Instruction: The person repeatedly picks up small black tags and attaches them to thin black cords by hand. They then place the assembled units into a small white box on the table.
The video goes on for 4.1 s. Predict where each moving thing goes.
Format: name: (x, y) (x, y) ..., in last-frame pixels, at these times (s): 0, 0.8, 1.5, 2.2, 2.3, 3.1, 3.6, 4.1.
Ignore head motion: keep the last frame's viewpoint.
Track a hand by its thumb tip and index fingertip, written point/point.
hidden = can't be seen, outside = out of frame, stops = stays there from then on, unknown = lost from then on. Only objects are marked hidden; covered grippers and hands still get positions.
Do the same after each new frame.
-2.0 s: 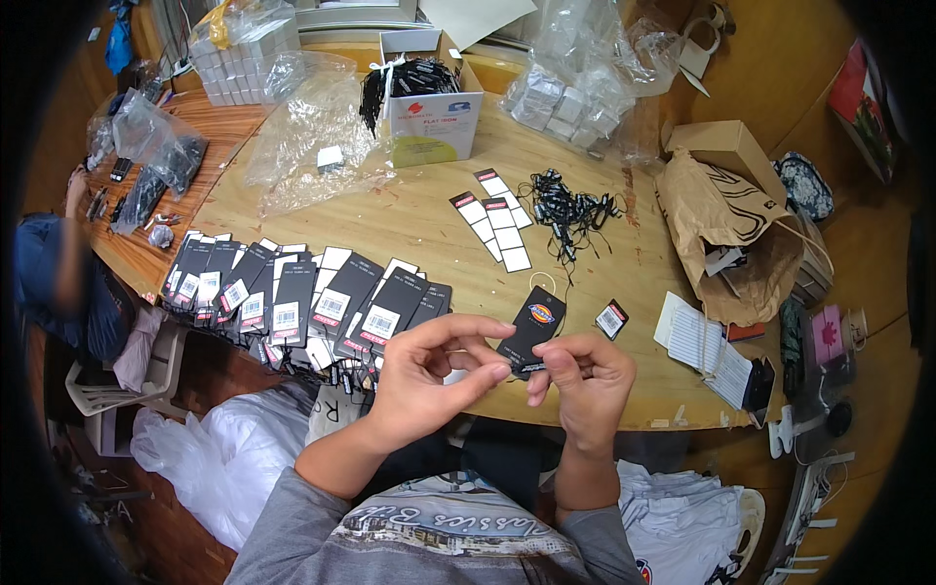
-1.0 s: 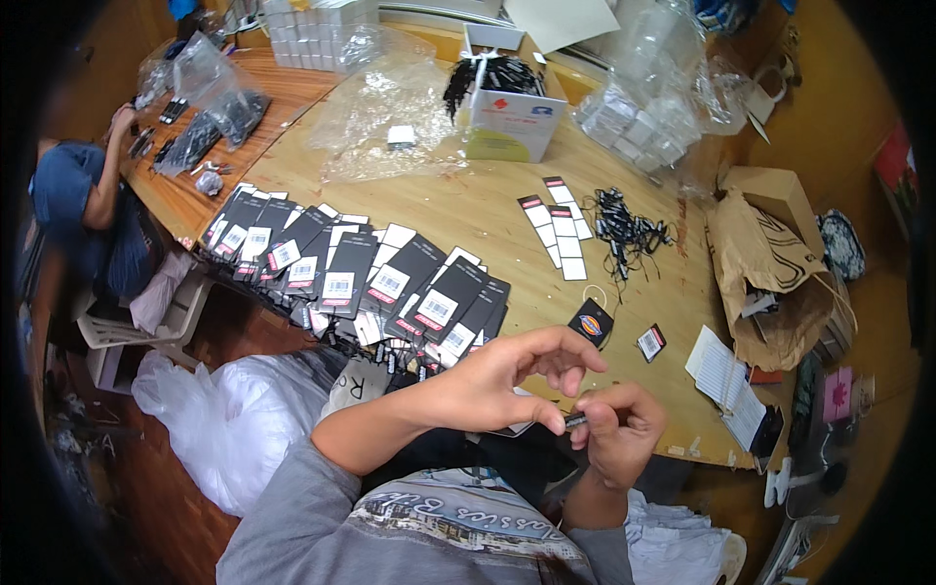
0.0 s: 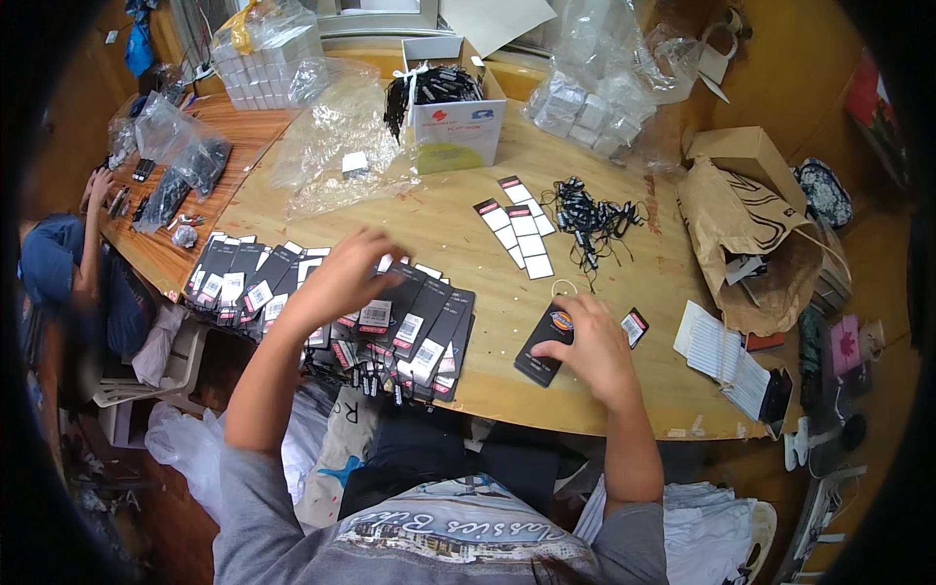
long white label with red header: (529, 241) (536, 233) (493, 413) (516, 429) (515, 433) (506, 428) hidden hidden
black Dickies hang tag: (547, 344) (562, 334) (549, 381) (557, 396) (554, 398) (543, 400) (575, 372) (554, 391)
small barcode tag: (633, 326) (633, 326) (598, 355) (555, 387) (550, 388) (545, 392) (597, 357) (574, 377)
thin black cord with seal: hidden hidden hidden hidden hidden (635, 235) (607, 305) (613, 321)
left hand: (397, 282)/(402, 258) (533, 215)/(525, 174) (541, 353)/(540, 340) (542, 378)/(533, 372) (540, 379)/(530, 372) (530, 385)/(527, 373) (574, 352)/(577, 339) (559, 367)/(559, 357)
right hand: (542, 351)/(564, 304) (572, 299)/(580, 291) (590, 322)/(599, 312) (567, 371)/(586, 362) (559, 370)/(578, 360) (633, 243)/(632, 231) (620, 300)/(615, 290) (660, 294)/(646, 292)

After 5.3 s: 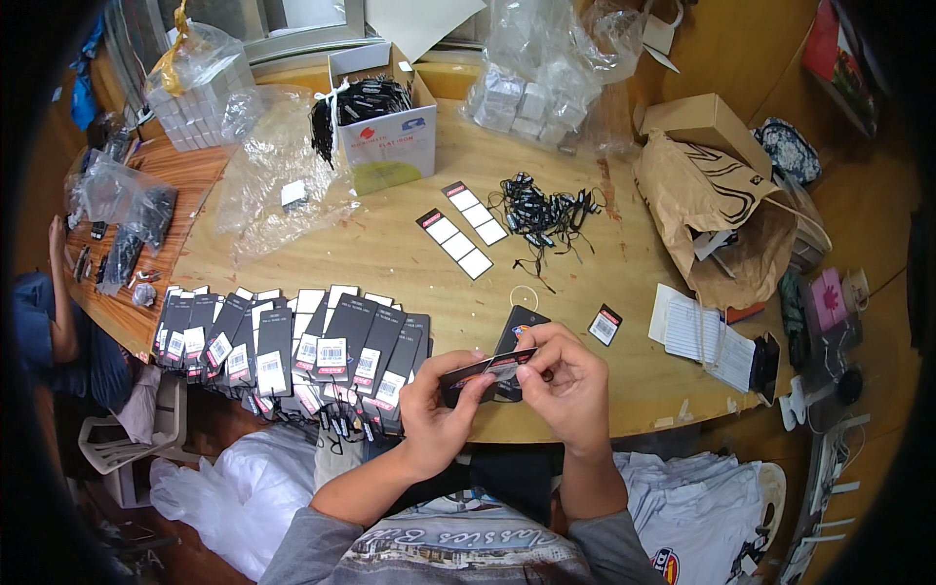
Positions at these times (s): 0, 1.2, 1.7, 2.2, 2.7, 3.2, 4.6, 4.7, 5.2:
long white label with red header: hidden hidden hidden hidden (450, 384) (447, 388) hidden hidden (459, 409)
black Dickies hang tag: (483, 376) (504, 381) (518, 377) (501, 384) (508, 401) (507, 405) (491, 421) (491, 424) (487, 432)
left hand: (484, 378)/(471, 354) (478, 393)/(497, 367) (477, 399)/(509, 363) (475, 388)/(481, 376) (469, 409)/(492, 402) (468, 416)/(492, 403) (500, 401)/(512, 381) (503, 404)/(510, 378) (503, 408)/(498, 378)
right hand: (516, 372)/(530, 374) (527, 383)/(535, 378) (532, 373)/(540, 370) (508, 390)/(520, 385) (509, 404)/(519, 402) (506, 404)/(517, 401) (548, 397)/(537, 382) (544, 392)/(534, 380) (534, 386)/(523, 382)

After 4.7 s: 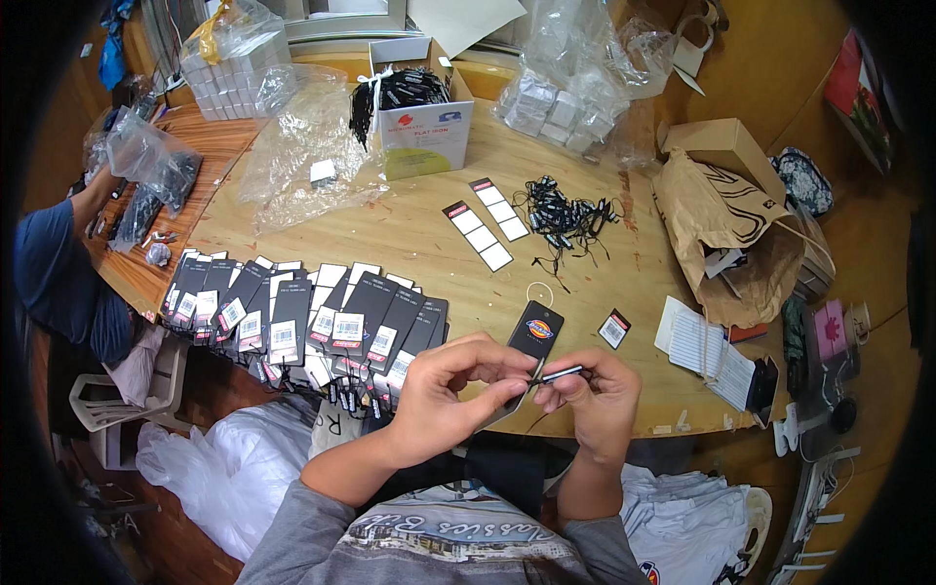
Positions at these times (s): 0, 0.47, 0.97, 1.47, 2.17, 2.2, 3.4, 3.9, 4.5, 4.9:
long white label with red header: hidden (470, 393) (482, 386) hidden hidden hidden (356, 297) stops
black Dickies hang tag: (505, 405) (500, 412) (499, 405) (496, 401) (351, 338) (342, 316) hidden hidden hidden hidden
thin black cord with seal: (562, 373) (553, 373) (536, 385) (541, 396) (389, 407) (389, 407) hidden hidden hidden hidden
long white label with red header: (477, 235) (477, 235) (477, 235) (477, 235) (477, 235) (477, 235) (483, 239) (518, 295) (502, 438) (492, 439)
black Dickies hang tag: (534, 336) (534, 336) (534, 336) (534, 336) (534, 336) (534, 336) (528, 346) (553, 349) (519, 397) (509, 396)
left hand: (518, 386)/(527, 361) (518, 390)/(516, 360) (522, 393)/(514, 348) (519, 411)/(529, 353) (328, 349)/(338, 338) (317, 341)/(326, 331) (473, 232)/(445, 203) (495, 261)/(498, 243) (506, 368)/(496, 362) (501, 365)/(493, 360)
right hand: (558, 378)/(549, 367) (550, 371)/(539, 367) (545, 373)/(532, 378) (533, 398)/(523, 399) (449, 503)/(421, 486) (437, 502)/(410, 486) (533, 355)/(565, 308) (559, 331)/(579, 307) (608, 342)/(631, 319) (626, 331)/(637, 320)

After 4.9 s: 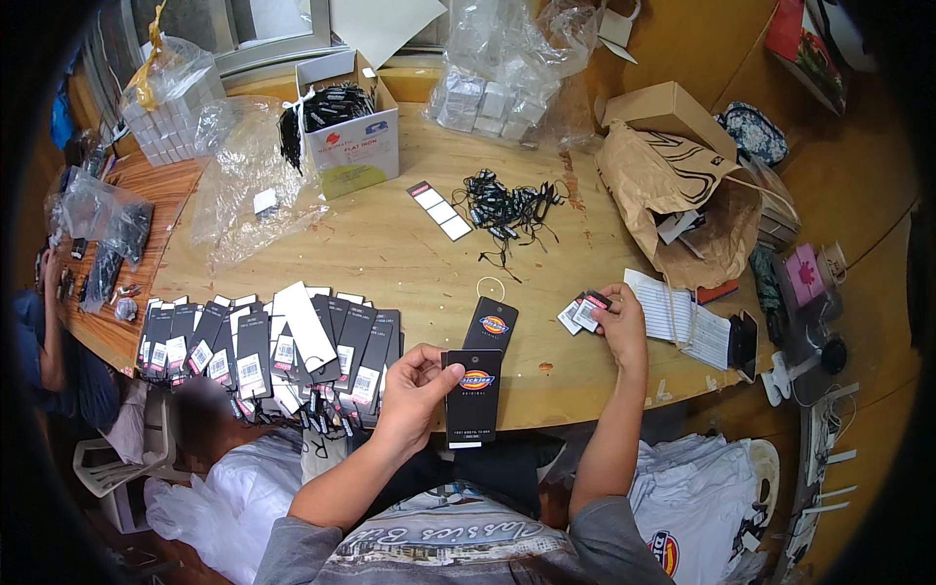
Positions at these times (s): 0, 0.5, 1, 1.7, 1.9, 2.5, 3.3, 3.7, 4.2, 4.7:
black Dickies hang tag: (471, 396) (476, 383) (462, 397) (483, 404) (486, 408) (506, 384) (460, 418) (452, 418) (458, 425) (452, 386)
small barcode tag: (591, 312) (479, 364) (465, 382) (494, 386) (498, 389) (522, 372) (473, 414) (465, 413) (471, 416) (464, 376)
thin black cord with seal: hidden hidden (517, 229) (549, 275) (558, 269) (526, 305) (538, 327) (566, 323) (596, 336) (496, 393)
left hand: (460, 366)/(451, 363) (469, 360)/(456, 353) (455, 370)/(442, 365) (481, 373)/(481, 360) (485, 376)/(485, 364) (511, 361)/(513, 347) (466, 402)/(471, 386) (457, 401)/(454, 389) (458, 399)/(458, 385) (450, 374)/(418, 361)
right hand: (589, 311)/(598, 299) (491, 361)/(499, 344) (518, 236)/(526, 232) (555, 276)/(560, 275) (557, 275)/(559, 267) (536, 301)/(523, 289) (544, 306)/(536, 302) (597, 309)/(592, 299) (712, 289)/(713, 266) (490, 382)/(503, 379)

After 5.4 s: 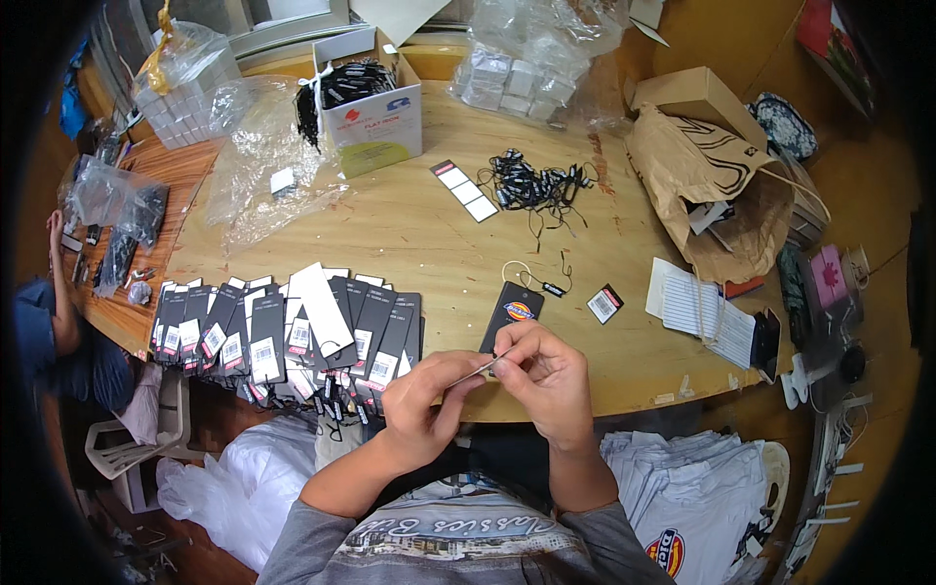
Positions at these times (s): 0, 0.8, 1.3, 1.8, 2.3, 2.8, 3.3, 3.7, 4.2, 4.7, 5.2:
long white label with red header: hidden hidden hidden (486, 371) (484, 378) (466, 444) (468, 476) (467, 479) (437, 505) (473, 474) (454, 447)
black Dickies hang tag: (480, 371) (494, 362) (491, 364) (494, 373) (496, 377) (491, 423) (485, 458) (482, 478) (484, 490) (485, 460) (461, 439)
small barcode tag: (490, 369) (487, 366) (460, 362) hidden hidden hidden hidden hidden hidden hidden (448, 443)
thin black cord with seal: (529, 381) (540, 376) hidden hidden hidden (519, 384) (511, 405) (509, 408) (509, 409) (504, 426) (500, 446)
left hand: (474, 381)/(471, 359) (462, 383)/(475, 352) (448, 372)/(452, 345) (455, 384)/(470, 375) (453, 386)/(469, 378) (469, 449)/(476, 435) (472, 466)/(469, 464) (472, 468)/(474, 459) (477, 483)/(483, 474) (478, 460)/(471, 452) (411, 424)/(398, 417)
right hand: (496, 365)/(506, 363) (505, 372)/(517, 362) (500, 373)/(513, 367) (492, 383)/(505, 377) (491, 377)/(501, 373) (490, 441)/(501, 433) (481, 475)/(492, 450) (474, 474)/(489, 454) (480, 488)/(488, 466) (477, 473)/(502, 409) (493, 436)/(498, 406)

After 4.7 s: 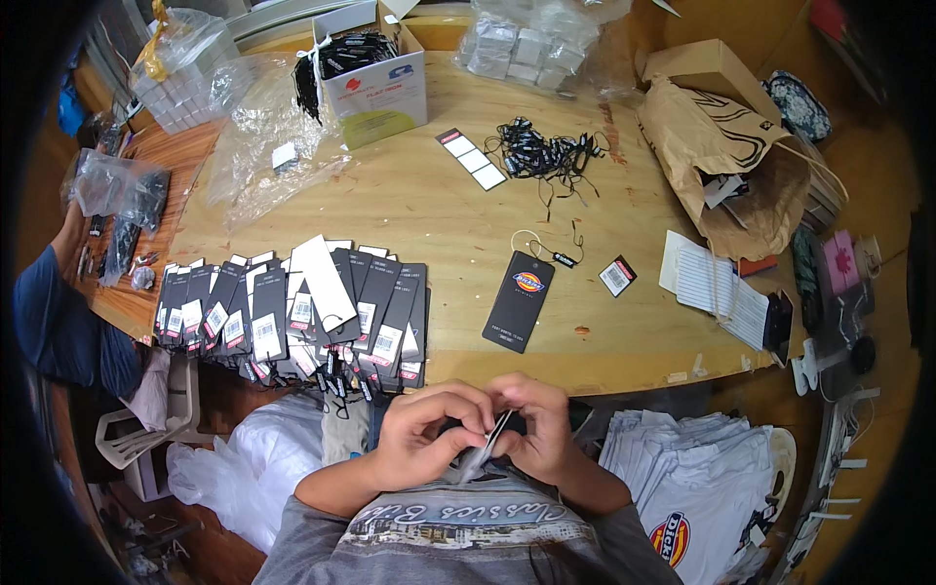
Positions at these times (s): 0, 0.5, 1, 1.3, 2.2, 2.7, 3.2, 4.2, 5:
long white label with red header: (480, 453) (461, 424) (441, 392) (471, 373) hidden hidden hidden hidden hidden
black Dickies hang tag: (493, 439) (468, 416) (494, 408) (471, 338) (469, 418) (468, 467) (288, 254) (295, 291) (295, 291)
small barcode tag: hidden (455, 421) (480, 406) hidden hidden (459, 458) (272, 280) (295, 312) (295, 312)
thin black cord with seal: (514, 403) (508, 424) (529, 364) (561, 341) (521, 376) (502, 414) (289, 370) hidden hidden
left hand: (485, 438)/(478, 430) (415, 401)/(402, 392) (448, 365)/(451, 356) (472, 355)/(486, 335) (511, 381)/(497, 320) (475, 454)/(494, 430) (286, 304)/(260, 291) (476, 164)/(432, 132) (527, 270)/(514, 264)
right hand: (484, 452)/(511, 385) (501, 413)/(507, 381) (548, 359)/(553, 349) (557, 347)/(555, 329) (530, 378)/(535, 366) (518, 408)/(511, 399) (367, 447)/(328, 429) (526, 305)/(541, 251) (569, 246)/(577, 239)

